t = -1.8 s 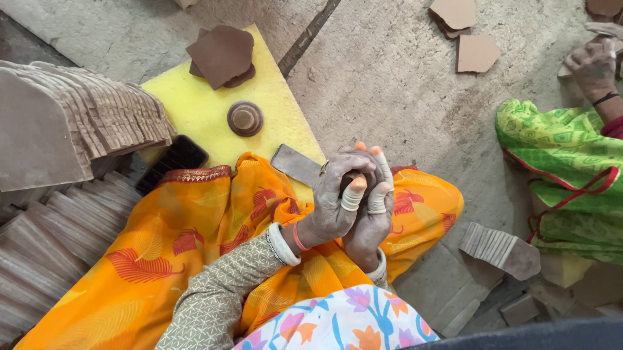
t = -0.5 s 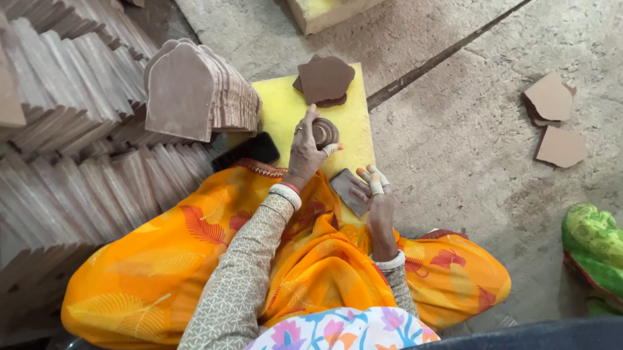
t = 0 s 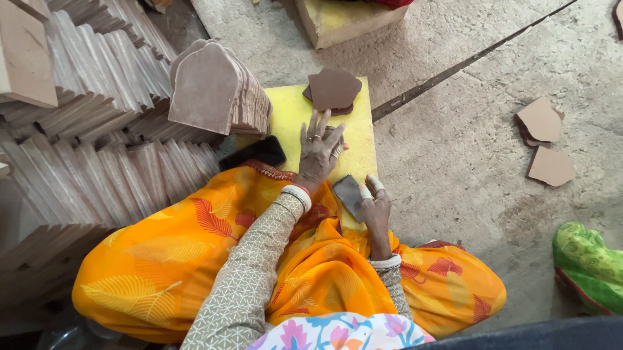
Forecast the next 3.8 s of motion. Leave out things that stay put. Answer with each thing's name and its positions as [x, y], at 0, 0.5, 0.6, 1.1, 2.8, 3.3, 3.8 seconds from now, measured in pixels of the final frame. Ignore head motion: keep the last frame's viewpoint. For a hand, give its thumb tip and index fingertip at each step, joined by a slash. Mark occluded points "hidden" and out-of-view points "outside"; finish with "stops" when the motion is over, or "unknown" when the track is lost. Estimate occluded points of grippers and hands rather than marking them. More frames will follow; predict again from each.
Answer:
left hand: [345, 147]/[340, 127] [337, 151]/[352, 130] [327, 139]/[333, 116] [322, 125]/[323, 113] unknown
right hand: [362, 183]/[369, 173] [323, 150]/[336, 125] [322, 144]/[342, 124] [318, 145]/[319, 128] [359, 156]/[369, 137] [379, 169]/[385, 154] [332, 215]/[341, 200]

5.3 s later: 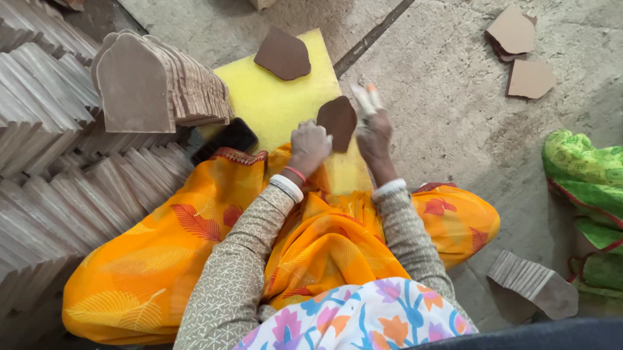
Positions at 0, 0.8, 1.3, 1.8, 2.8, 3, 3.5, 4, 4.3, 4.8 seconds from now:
grey sandpaper pad: hidden [343, 136] [350, 130] [345, 125] [344, 116] [316, 89] [318, 88] [319, 90] [341, 125] [345, 118]
left hand: [333, 133]/[319, 131] [320, 121]/[312, 103] [294, 103]/[300, 103] [276, 102]/[303, 107] [272, 99]/[304, 106] [271, 97]/[304, 103] [267, 98]/[301, 105] stops
right hand: [366, 117]/[361, 105] [336, 171]/[335, 142] [339, 163]/[341, 133] [337, 162]/[336, 132] [339, 150]/[338, 121] [306, 119]/[306, 90] [311, 126]/[309, 98] [311, 131]/[309, 102] [339, 163]/[335, 136] [339, 155]/[337, 128]

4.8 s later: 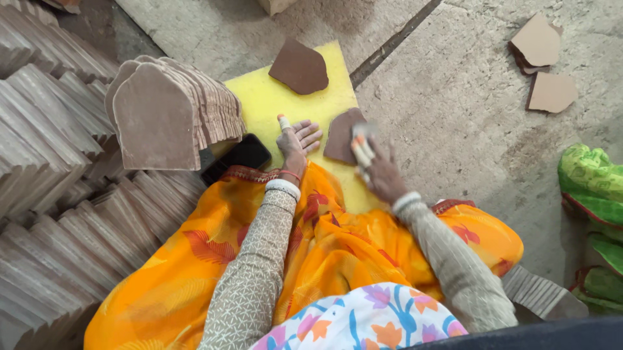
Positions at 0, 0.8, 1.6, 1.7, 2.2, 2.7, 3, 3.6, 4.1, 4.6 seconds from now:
grey sandpaper pad: [363, 135] [329, 135] [355, 110] [347, 98] [364, 177] [368, 164] [398, 144] [382, 121] [368, 102] [369, 101]
brown arch-shaped wooden plaque: [346, 135] [347, 132] [352, 87] [347, 74] [351, 75] [333, 106] [340, 99] [353, 132] [357, 122] [359, 119]
left hand: [275, 110]/[310, 117] [272, 111]/[308, 115] [274, 108]/[310, 115] [272, 107]/[308, 114] [366, 82]/[357, 32] [357, 92]/[351, 74] [329, 106]/[323, 91] [358, 127]/[364, 119] stops
right hand: [351, 167]/[350, 139] [324, 169]/[319, 141] [339, 143]/[343, 114] [327, 132]/[333, 102] [367, 195]/[363, 174] [384, 159]/[382, 156] [415, 147]/[411, 135] [352, 131]/[347, 123] [362, 120]/[361, 111] [368, 119]/[361, 109]

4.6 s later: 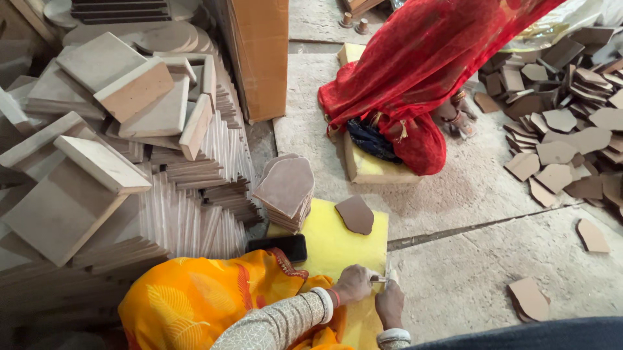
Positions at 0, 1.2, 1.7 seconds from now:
grey sandpaper pad: [389, 272] [360, 281] [367, 280]
brown arch-shaped wooden plaque: [378, 279] [348, 282] [351, 284]
left hand: [373, 281]/[382, 280] [365, 289]/[358, 289] [360, 283]/[366, 281]
right hand: [383, 286]/[380, 276] [351, 299]/[364, 280] [358, 289]/[359, 287]

